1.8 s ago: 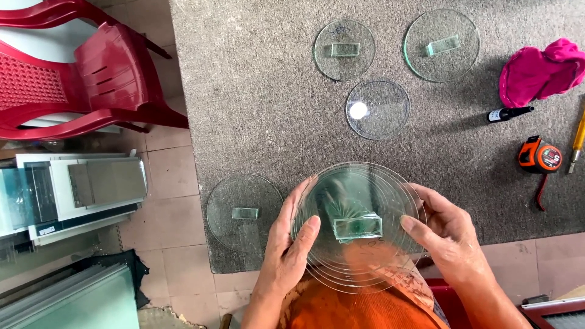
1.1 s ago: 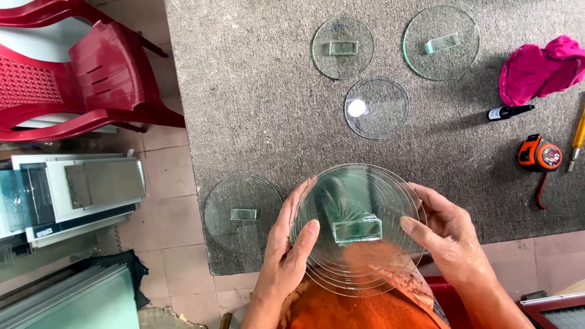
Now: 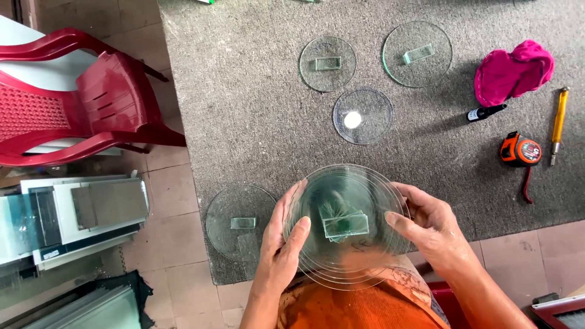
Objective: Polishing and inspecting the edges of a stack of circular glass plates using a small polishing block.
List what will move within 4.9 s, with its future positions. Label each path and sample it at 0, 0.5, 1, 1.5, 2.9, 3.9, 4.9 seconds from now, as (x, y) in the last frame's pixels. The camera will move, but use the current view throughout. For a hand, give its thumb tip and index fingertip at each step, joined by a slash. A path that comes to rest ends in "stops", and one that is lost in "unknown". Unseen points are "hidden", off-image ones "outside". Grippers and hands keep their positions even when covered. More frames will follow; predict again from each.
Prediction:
stack of round glass plates: (346, 226) (345, 225) (345, 225) (345, 225) (336, 219) stops
left hand: (305, 218)/(299, 183) (305, 219)/(297, 182) (305, 219)/(298, 182) (306, 220)/(297, 182) (290, 276)/(290, 266) (358, 304)/(344, 288) (222, 258)/(201, 269)
right hand: (387, 215)/(382, 186) (385, 213)/(380, 187) (385, 212)/(380, 186) (384, 212)/(380, 186) (466, 257)/(455, 247) (510, 226)/(505, 214) (420, 179)/(432, 158)

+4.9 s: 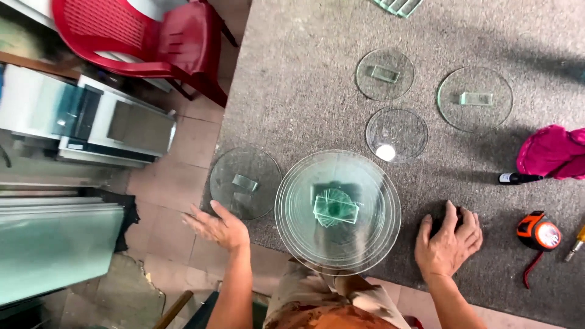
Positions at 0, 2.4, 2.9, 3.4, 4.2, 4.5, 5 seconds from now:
glass disc with small block: (245, 184) hidden hidden hidden (230, 284) (375, 323) (453, 247)
orange and black tape measure: (539, 232) (539, 232) (539, 232) (539, 232) (533, 235) (531, 236) (555, 252)

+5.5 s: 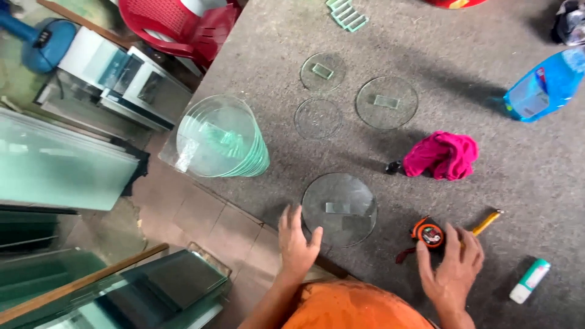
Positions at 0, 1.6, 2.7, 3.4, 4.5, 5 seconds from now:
left hand: (319, 228)/(299, 206) (247, 258)/(222, 246) (201, 184)/(174, 164) (226, 127)/(213, 112) (227, 131)/(213, 113) (223, 123)/(213, 110)
right hand: (422, 244)/(447, 226) (357, 247)/(358, 222) (259, 192)/(272, 174) (280, 208)/(283, 197) (278, 191)/(285, 181) (257, 191)/(279, 174)

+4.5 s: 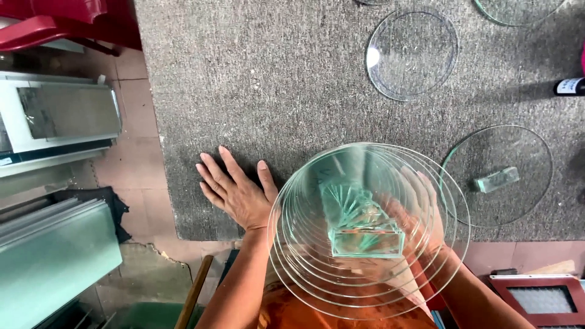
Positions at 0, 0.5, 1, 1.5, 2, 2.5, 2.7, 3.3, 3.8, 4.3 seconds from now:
right hand: (390, 205)/(392, 186) (374, 229)/(383, 184) (372, 215)/(381, 186) (388, 213)/(390, 191) (385, 217)/(386, 190) (392, 209)/(390, 177) (388, 211)/(384, 181) (378, 216)/(383, 179) (380, 222)/(383, 191) (378, 221)/(384, 189)

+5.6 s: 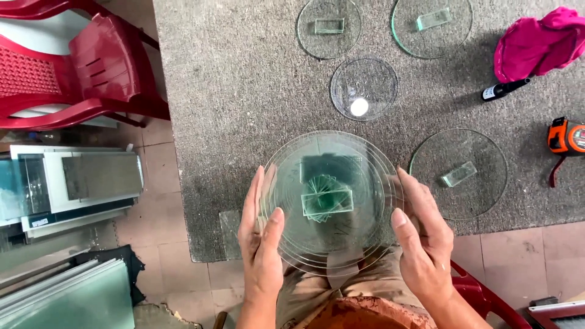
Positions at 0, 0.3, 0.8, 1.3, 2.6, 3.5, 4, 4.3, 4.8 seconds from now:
left hand: (278, 212)/(260, 170) (278, 206)/(261, 167) (279, 204)/(263, 166) (282, 205)/(259, 167) (286, 208)/(261, 165) (287, 210)/(259, 169) (290, 210)/(261, 163) (292, 210)/(262, 162) (275, 210)/(258, 163)
right hand: (398, 213)/(403, 172) (399, 216)/(401, 174) (396, 219)/(405, 177) (398, 219)/(405, 179) (399, 220)/(408, 182) (400, 219)/(408, 181) (400, 221)/(410, 176) (396, 223)/(406, 175) (404, 225)/(405, 176)

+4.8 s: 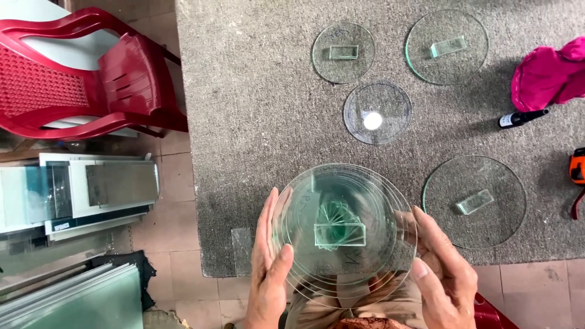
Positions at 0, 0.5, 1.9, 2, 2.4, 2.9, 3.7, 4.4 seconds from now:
left hand: (287, 245)/(272, 191) (283, 231)/(277, 190) (281, 230)/(280, 191) (282, 229)/(280, 191) (282, 231)/(281, 193) (282, 232)/(280, 192) (274, 239)/(278, 186) (290, 197)/(302, 165)
right hand: (416, 262)/(418, 210) (408, 248)/(416, 209) (409, 251)/(419, 211) (409, 252)/(418, 212) (407, 253)/(419, 211) (408, 252)/(419, 211) (421, 252)/(419, 206) (406, 233)/(415, 210)

